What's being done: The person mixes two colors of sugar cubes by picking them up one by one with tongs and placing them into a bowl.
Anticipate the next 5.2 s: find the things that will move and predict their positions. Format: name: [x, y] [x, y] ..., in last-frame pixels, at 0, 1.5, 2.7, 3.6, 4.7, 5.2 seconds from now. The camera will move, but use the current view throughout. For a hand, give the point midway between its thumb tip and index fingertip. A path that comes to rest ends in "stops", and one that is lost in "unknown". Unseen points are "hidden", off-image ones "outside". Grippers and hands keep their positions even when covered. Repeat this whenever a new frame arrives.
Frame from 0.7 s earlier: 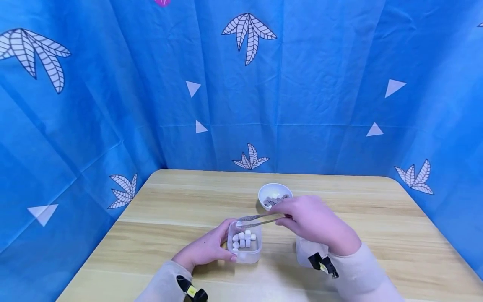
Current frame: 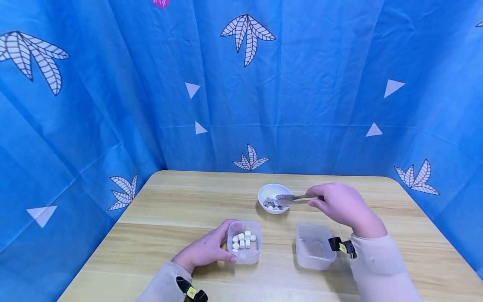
metal tongs: [296, 199] [259, 226] [254, 232] [286, 197] [289, 197] [265, 220]
white sugar cube: hidden hidden [236, 239] [268, 198] [271, 200] hidden
right hand: [305, 200] [267, 226] [261, 233] [295, 199] [297, 200] [275, 219]

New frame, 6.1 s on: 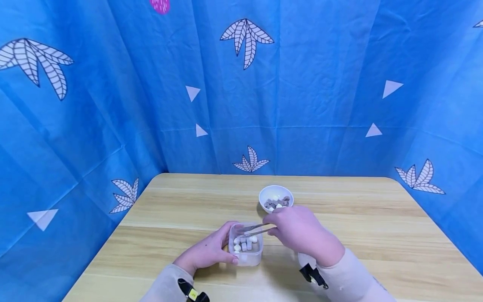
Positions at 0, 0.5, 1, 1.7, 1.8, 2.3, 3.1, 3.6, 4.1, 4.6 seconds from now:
metal tongs: [257, 230] [265, 208] [284, 197] [288, 200] [288, 200] [272, 204] [256, 243] [257, 239] [257, 242] [260, 226]
white sugar cube: [248, 234] [250, 209] [272, 196] [277, 201] [277, 201] hidden hidden hidden hidden hidden
white sugar cube: [237, 247] [237, 247] [237, 247] [237, 247] [237, 247] [237, 247] [237, 247] [238, 248] [239, 248] [240, 229]
right hand: [264, 231] [274, 210] [290, 201] [292, 204] [292, 204] [280, 207] [262, 244] [263, 238] [264, 244] [270, 226]

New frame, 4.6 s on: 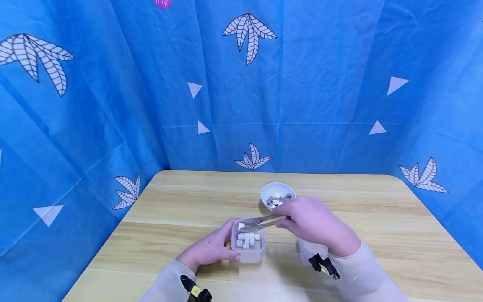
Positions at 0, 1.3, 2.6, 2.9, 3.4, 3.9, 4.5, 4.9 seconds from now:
metal tongs: [262, 222] [292, 199] [258, 235] [257, 240] [257, 234] [278, 204] [297, 197] [296, 197]
white sugar cube: [241, 226] [274, 201] hidden hidden hidden hidden hidden hidden
white sugar cube: [245, 246] [245, 246] hidden [245, 244] [243, 238] [261, 206] [282, 198] hidden
right hand: [271, 222] [299, 203] [267, 235] [265, 243] [267, 236] [285, 206] [304, 198] [303, 198]

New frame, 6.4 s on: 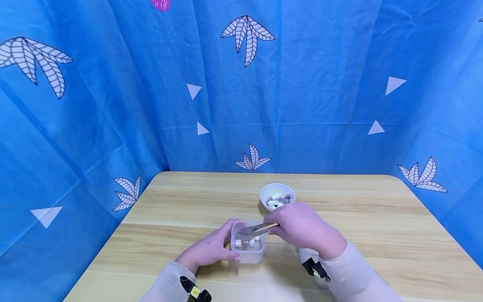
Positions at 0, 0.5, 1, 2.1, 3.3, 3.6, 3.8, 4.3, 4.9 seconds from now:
metal tongs: [257, 231] [270, 207] [293, 193] [282, 199] [257, 236] [258, 234] [258, 235] [258, 230] [277, 201]
white sugar cube: [244, 237] [254, 211] [279, 195] hidden hidden hidden hidden hidden hidden
white sugar cube: [252, 243] [252, 243] [252, 243] [252, 243] [252, 243] [252, 243] [251, 243] [247, 235] [263, 204]
right hand: [264, 232] [280, 207] [301, 195] [291, 201] [266, 238] [267, 237] [267, 238] [266, 233] [286, 203]

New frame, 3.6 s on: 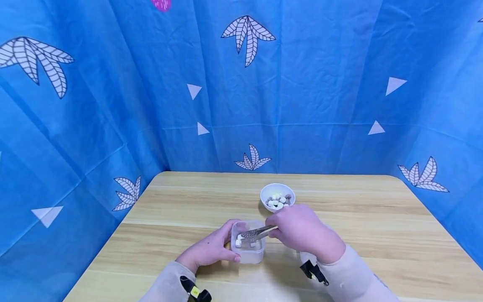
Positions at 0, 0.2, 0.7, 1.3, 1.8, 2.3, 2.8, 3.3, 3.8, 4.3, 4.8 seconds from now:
metal tongs: [258, 233] [258, 234] [258, 229] [277, 200] [297, 191] [301, 192] [290, 197] [262, 227] [256, 235] [257, 233] [265, 214]
white sugar cube: [253, 244] [251, 242] [247, 234] [263, 203] [286, 194] [289, 195] stops
white sugar cube: [239, 243] [239, 243] [239, 243] [239, 243] [239, 243] [239, 243] [239, 243] [239, 243] [239, 243] [238, 239] [244, 217]
right hand: [267, 235] [267, 237] [266, 232] [286, 202] [305, 194] [309, 194] [300, 198] [272, 226] [264, 237] [264, 235] [275, 214]

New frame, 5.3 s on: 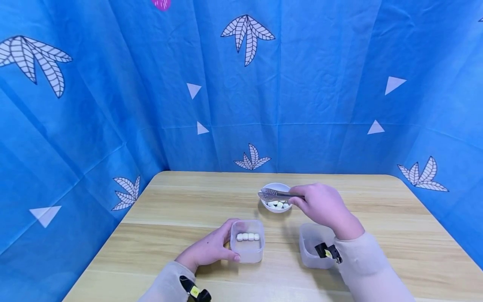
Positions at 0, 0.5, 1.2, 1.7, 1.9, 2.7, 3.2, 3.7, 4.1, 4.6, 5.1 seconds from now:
metal tongs: [280, 195] [282, 195] [273, 199] [258, 229] [255, 235] [256, 235] [256, 238] [260, 218] [276, 193] [289, 190] [291, 192]
white sugar cube: [245, 237] [245, 237] [245, 237] [245, 237] [245, 237] [245, 237] [245, 240] [246, 221] [262, 194] [280, 191] [282, 195]
right hand: [286, 201] [289, 200] [280, 204] [266, 228] [262, 236] [263, 239] [264, 241] [270, 220] [283, 200] [296, 198] [298, 199]

